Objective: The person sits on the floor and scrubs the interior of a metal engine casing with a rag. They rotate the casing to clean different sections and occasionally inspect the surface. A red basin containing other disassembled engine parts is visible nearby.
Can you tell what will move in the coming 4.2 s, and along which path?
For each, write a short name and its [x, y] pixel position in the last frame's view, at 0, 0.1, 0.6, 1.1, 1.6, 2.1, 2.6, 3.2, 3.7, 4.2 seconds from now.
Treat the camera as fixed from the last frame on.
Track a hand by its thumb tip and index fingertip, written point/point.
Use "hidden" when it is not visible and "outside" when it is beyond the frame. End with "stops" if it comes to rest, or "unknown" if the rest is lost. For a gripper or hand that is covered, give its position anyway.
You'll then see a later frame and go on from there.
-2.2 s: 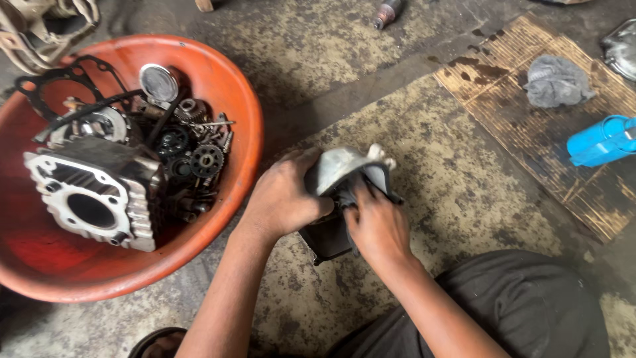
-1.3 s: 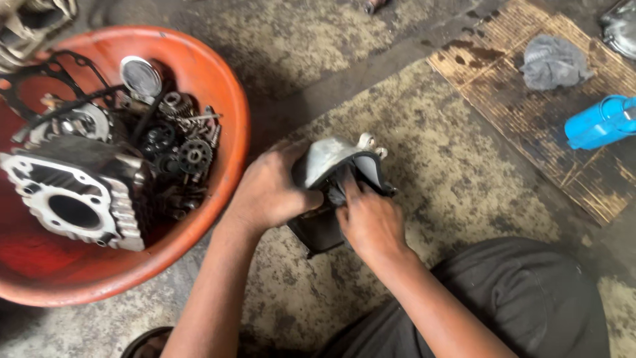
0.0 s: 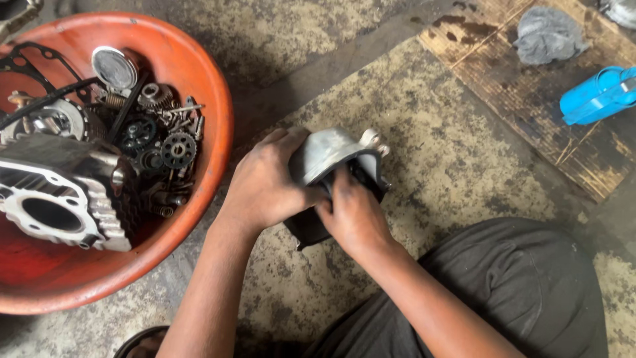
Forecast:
silver metal engine cover: [330, 184] [332, 184] [333, 180] [325, 173] [323, 177] [323, 177] [322, 178] [324, 175] [324, 176] [319, 177]
grey cleaning rag: [329, 182] [334, 181] [328, 182] [311, 196] [328, 195] [328, 184] [324, 178] [323, 173] [319, 176] [312, 179]
left hand: [316, 202]/[304, 132] [314, 199]/[304, 135] [310, 190]/[300, 127] [295, 179]/[290, 126] [298, 186]/[289, 129] [300, 185]/[288, 130] [301, 185]/[297, 131] [300, 182]/[292, 128] [297, 183]/[291, 124] [292, 185]/[287, 121]
right hand: [329, 203]/[344, 166] [334, 195]/[352, 159] [329, 197]/[348, 149] [308, 222]/[315, 164] [323, 182]/[338, 144] [331, 182]/[345, 155] [317, 181]/[337, 137] [334, 178]/[337, 137] [323, 188]/[338, 136] [324, 192]/[328, 161]

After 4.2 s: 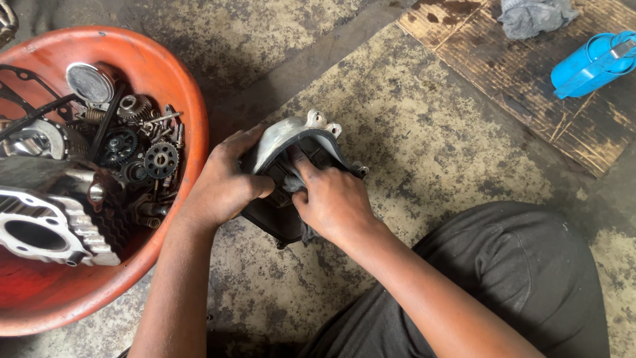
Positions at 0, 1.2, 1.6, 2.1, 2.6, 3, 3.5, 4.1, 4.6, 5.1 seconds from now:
silver metal engine cover: [295, 179] [302, 178] [295, 177] [301, 174] [300, 174] [303, 174] [311, 175] [312, 177] stops
grey cleaning rag: [292, 181] [294, 186] [302, 201] [311, 206] [447, 133] [345, 159] [347, 171] [348, 178] [345, 167] [356, 180]
left hand: [267, 190]/[259, 126] [272, 191]/[260, 126] [268, 185]/[260, 133] [269, 184]/[262, 133] [265, 180]/[260, 131] [269, 182]/[258, 132] [283, 186]/[268, 125] [290, 195]/[276, 127] [285, 190]/[273, 127] [291, 193]/[282, 127]
right hand: [305, 194]/[307, 162] [305, 201]/[307, 157] [309, 194]/[296, 189] [317, 202]/[313, 206] [516, 85]/[502, 102] [325, 187]/[317, 181] [331, 218]/[318, 207] [333, 211]/[326, 201] [349, 199]/[342, 186] [335, 216]/[319, 193]

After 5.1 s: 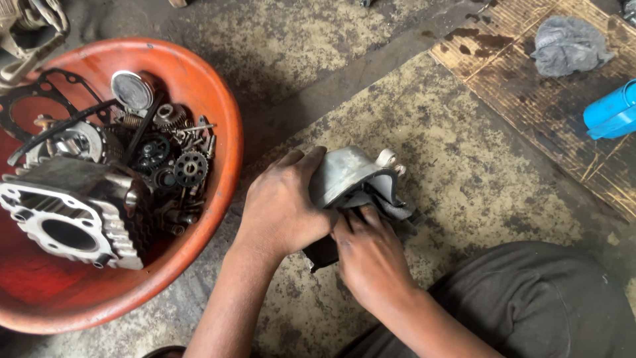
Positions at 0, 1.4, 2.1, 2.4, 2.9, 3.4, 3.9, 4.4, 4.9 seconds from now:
silver metal engine cover: [348, 204] [344, 205] [341, 203] [340, 203] [334, 203] [337, 205] [341, 205] [341, 201] [338, 206]
grey cleaning rag: [383, 207] [364, 193] [366, 197] [364, 194] [359, 197] [365, 206] [344, 211] [366, 209] [363, 206]
left hand: [322, 218]/[316, 150] [316, 216]/[305, 148] [319, 212]/[308, 147] [318, 208]/[306, 143] [331, 200]/[302, 143] [312, 213]/[308, 146] [316, 220]/[314, 153] [313, 211]/[309, 146] [317, 219]/[307, 152]
right hand: [358, 241]/[343, 217] [350, 224]/[343, 209] [340, 231]/[335, 215] [344, 237]/[334, 217] [345, 239]/[331, 217] [327, 225]/[329, 220] [336, 217]/[336, 207] [343, 246]/[332, 222] [338, 245]/[332, 230]

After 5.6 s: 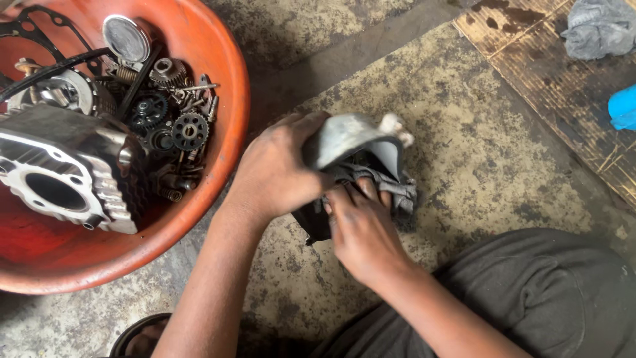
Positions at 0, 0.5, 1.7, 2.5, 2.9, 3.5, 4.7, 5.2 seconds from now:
silver metal engine cover: [350, 173] [348, 174] [355, 173] [345, 157] [351, 149] stops
grey cleaning rag: [376, 182] [373, 177] [354, 192] [377, 157] [390, 158] [387, 163] [361, 143] [380, 155]
left hand: [321, 183]/[319, 112] [321, 182]/[316, 112] [373, 190]/[326, 97] [337, 160]/[287, 83] [336, 167]/[303, 94] [331, 166]/[296, 91] [330, 170]/[296, 98] [333, 165]/[297, 94]
right hand: [338, 214]/[334, 199] [339, 201]/[338, 197] [350, 177]/[352, 168] [361, 175]/[367, 170] [354, 196]/[338, 171] [348, 196]/[342, 185] [363, 183]/[351, 164] [363, 193]/[344, 169]

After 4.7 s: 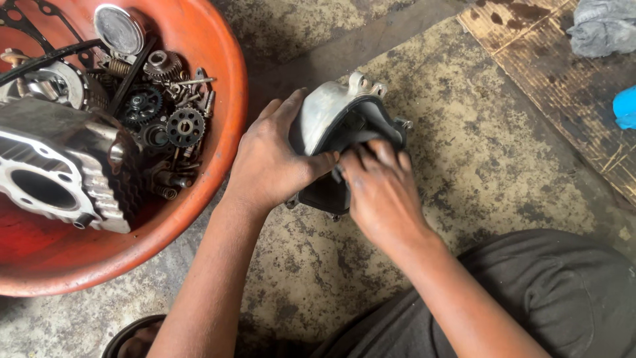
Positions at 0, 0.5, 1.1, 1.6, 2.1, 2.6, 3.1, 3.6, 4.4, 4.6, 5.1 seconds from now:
grey cleaning rag: [360, 137] [379, 150] [364, 130] [361, 133] [369, 133] [361, 127] [358, 132] [355, 129] [360, 152] [355, 146] [347, 144]
left hand: [328, 164]/[293, 88] [331, 159]/[295, 85] [334, 157]/[294, 88] [332, 159]/[296, 86] [340, 158]/[303, 81] [327, 163]/[297, 90] [330, 162]/[301, 86] [324, 164]/[313, 86] [321, 158]/[315, 83] [319, 159]/[312, 85] [320, 157]/[309, 87]
right hand: [362, 178]/[349, 159] [362, 188]/[342, 164] [357, 161]/[348, 141] [360, 156]/[356, 141] [362, 162]/[354, 139] [355, 160]/[350, 138] [365, 161]/[352, 139] [351, 160]/[339, 137] [358, 188]/[340, 169] [358, 176]/[343, 160] [355, 178]/[345, 161]

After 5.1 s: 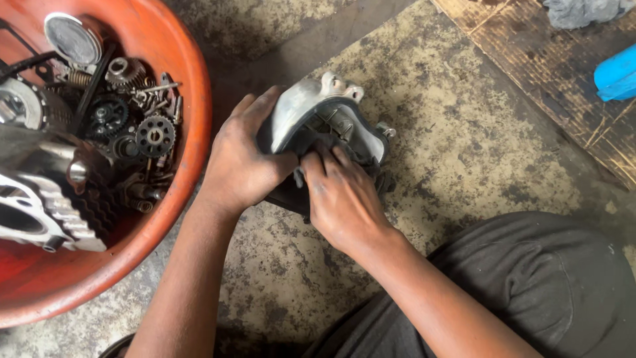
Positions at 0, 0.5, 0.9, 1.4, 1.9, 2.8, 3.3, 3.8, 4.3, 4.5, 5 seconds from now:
grey cleaning rag: [318, 147] [323, 155] [320, 148] [323, 145] [322, 153] [331, 148] [334, 146] [331, 179] [493, 134] [397, 151] [388, 146]
right hand: [329, 181]/[318, 164] [333, 186]/[318, 168] [330, 179]/[314, 161] [333, 187]/[319, 168] [324, 189]/[318, 167] [333, 182]/[331, 165] [337, 182]/[333, 160] [314, 214]/[311, 211] [552, 102]/[532, 100] [355, 178]/[356, 169] [354, 183]/[345, 170]

